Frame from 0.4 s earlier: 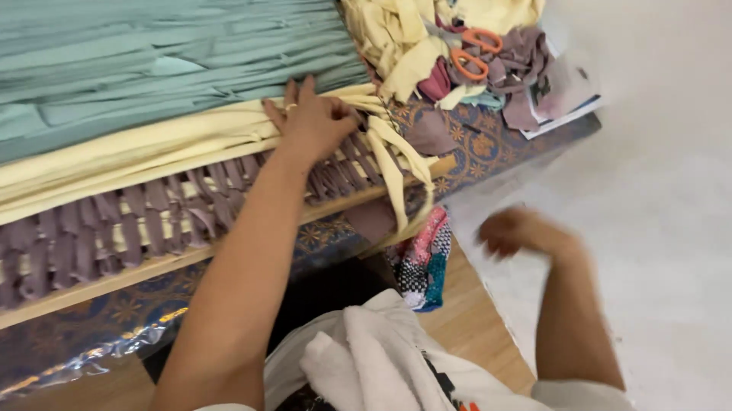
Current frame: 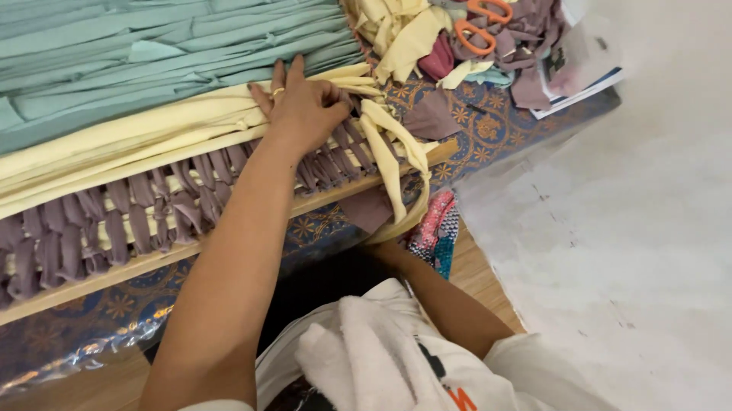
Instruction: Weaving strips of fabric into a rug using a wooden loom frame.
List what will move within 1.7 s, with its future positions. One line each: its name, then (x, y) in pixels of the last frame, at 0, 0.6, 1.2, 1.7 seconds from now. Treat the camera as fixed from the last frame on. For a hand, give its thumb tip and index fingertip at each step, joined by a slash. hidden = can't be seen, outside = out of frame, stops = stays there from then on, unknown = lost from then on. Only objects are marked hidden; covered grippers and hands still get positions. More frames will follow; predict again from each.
long pale yellow fabric strip: (406, 183) (552, 103) (419, 66) (417, 41)
left hand: (343, 110)/(341, 107) (359, 113)/(354, 105) (355, 102)/(350, 99) (348, 102)/(351, 86)
right hand: (381, 256)/(384, 248) (475, 331)/(486, 309) (414, 36)/(448, 8) (366, 106)/(368, 98)

